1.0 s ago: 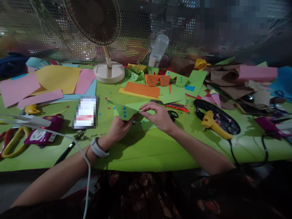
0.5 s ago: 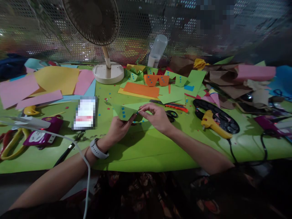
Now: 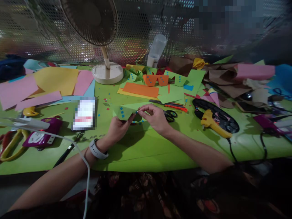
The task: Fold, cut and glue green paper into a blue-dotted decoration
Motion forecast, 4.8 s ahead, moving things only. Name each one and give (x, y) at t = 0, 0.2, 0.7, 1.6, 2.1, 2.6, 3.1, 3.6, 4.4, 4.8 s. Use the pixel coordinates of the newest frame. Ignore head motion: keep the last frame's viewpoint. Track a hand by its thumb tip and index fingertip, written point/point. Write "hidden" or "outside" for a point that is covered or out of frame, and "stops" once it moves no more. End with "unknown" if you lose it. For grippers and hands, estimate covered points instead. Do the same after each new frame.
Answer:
green folded paper decoration with blue dots: (127, 112) (127, 111) (126, 110) (128, 109) (122, 106) stops
yellow hot glue gun: (212, 123) (212, 123) (212, 123) (212, 123) (211, 121) (211, 121) (195, 105) (152, 114) stops
left hand: (136, 117)/(138, 114) (136, 116)/(138, 113) (135, 116)/(137, 115) (136, 116)/(136, 121) (133, 111)/(135, 115) (132, 112)/(134, 113) stops
right hand: (138, 112)/(140, 113) (138, 111)/(140, 112) (139, 111)/(140, 112) (139, 110)/(142, 111) (188, 112)/(182, 105) (212, 127)/(212, 119) (182, 113)/(180, 112) (147, 123)/(146, 121) stops

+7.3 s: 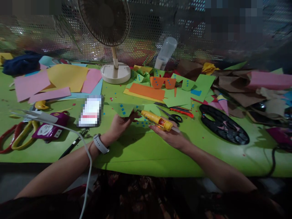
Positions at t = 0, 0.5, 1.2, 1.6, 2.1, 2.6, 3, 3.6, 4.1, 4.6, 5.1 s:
green folded paper decoration with blue dots: (128, 109) (120, 103) (120, 103) (122, 103) (122, 103) (123, 104) (123, 104) (132, 111) (132, 111) (133, 111) (122, 104)
yellow hot glue gun: (177, 119) (201, 118) (216, 130) stops
left hand: (138, 115)/(136, 115) (133, 107)/(132, 110) (131, 106)/(128, 108) (133, 108)/(131, 109) (133, 107)/(131, 109) (133, 108)/(131, 109) (134, 108)/(132, 110) (143, 117)/(142, 119) (143, 118)/(142, 119) (143, 118)/(142, 120) (133, 108)/(131, 110)

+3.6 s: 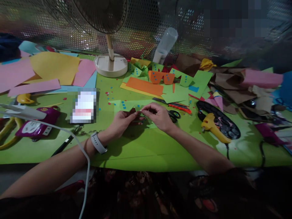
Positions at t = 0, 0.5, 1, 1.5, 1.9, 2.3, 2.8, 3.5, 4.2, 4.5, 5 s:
green folded paper decoration with blue dots: (130, 106) (130, 106) (131, 106) (120, 99) (121, 100) (122, 100) (127, 104) (132, 107) (134, 108) stops
left hand: (141, 113)/(141, 115) (142, 114)/(140, 115) (142, 114)/(140, 116) (131, 104)/(129, 105) (132, 104)/(130, 106) (133, 105)/(131, 107) (138, 109)/(136, 111) (142, 114)/(143, 116) (144, 116)/(143, 118) stops
right hand: (142, 111)/(142, 112) (143, 109)/(143, 110) (145, 108)/(144, 109) (147, 113)/(144, 109) (141, 132)/(140, 117) (144, 123)/(141, 112) (158, 105)/(146, 103) (146, 116)/(138, 106) (147, 116)/(144, 104) stops

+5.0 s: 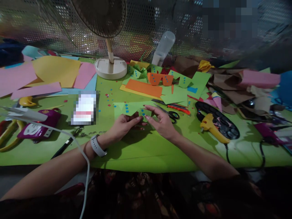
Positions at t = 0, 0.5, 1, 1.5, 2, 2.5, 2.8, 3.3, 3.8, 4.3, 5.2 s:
green folded paper decoration with blue dots: (134, 109) (134, 109) (134, 110) (134, 110) (131, 110) (135, 108) (132, 106) (131, 106) (126, 103) (122, 100) (121, 100)
black-handled scissors: (172, 116) (172, 116) (172, 116) (172, 116) (172, 116) (172, 116) (172, 116) (172, 116) (172, 116) (172, 116) (188, 108)
left hand: (143, 118)/(144, 120) (143, 119)/(143, 120) (144, 119)/(144, 120) (144, 119)/(143, 118) (143, 118)/(140, 119) (143, 121)/(144, 121) (142, 118)/(142, 119) (141, 118)/(140, 119) (137, 111)/(136, 112) (134, 107)/(131, 107) (134, 108)/(132, 108)
right hand: (146, 117)/(143, 106) (146, 117)/(143, 106) (145, 117)/(143, 106) (147, 116)/(145, 105) (146, 117)/(143, 108) (150, 115)/(147, 108) (151, 112)/(148, 105) (148, 110)/(145, 108) (175, 103)/(174, 104) (182, 107)/(180, 109) (190, 112)/(190, 109)

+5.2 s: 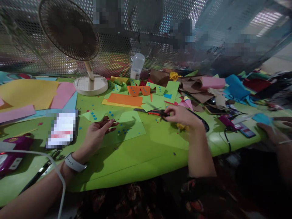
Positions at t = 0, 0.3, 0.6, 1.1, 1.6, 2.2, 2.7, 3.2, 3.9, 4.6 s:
green folded paper decoration with blue dots: (102, 115) (102, 115) (101, 116) (100, 115) (99, 115) (99, 115) (107, 119) (106, 119) (101, 117) (101, 117)
black-handled scissors: (161, 114) (154, 111) (146, 118) stops
right hand: (166, 117)/(166, 114) (158, 116)/(158, 112) (151, 124)/(150, 120) (152, 122)/(151, 119) (122, 138)/(122, 124) (121, 130)/(120, 123) (132, 114)/(121, 114) (125, 126)/(119, 116) (152, 112)/(148, 109) (190, 130)/(189, 121)

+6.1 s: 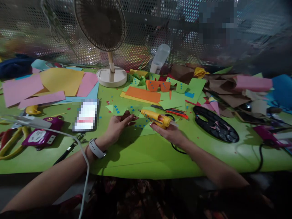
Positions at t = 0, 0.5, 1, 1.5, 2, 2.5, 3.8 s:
yellow hot glue gun: (165, 116) (173, 116) (174, 116) (173, 118) (175, 120) (177, 121) (173, 119)
left hand: (135, 116)/(134, 117) (133, 114)/(133, 115) (134, 114)/(133, 115) (133, 115)/(132, 116) (134, 117)/(135, 119) (138, 121)/(138, 125) (134, 116)/(131, 114)

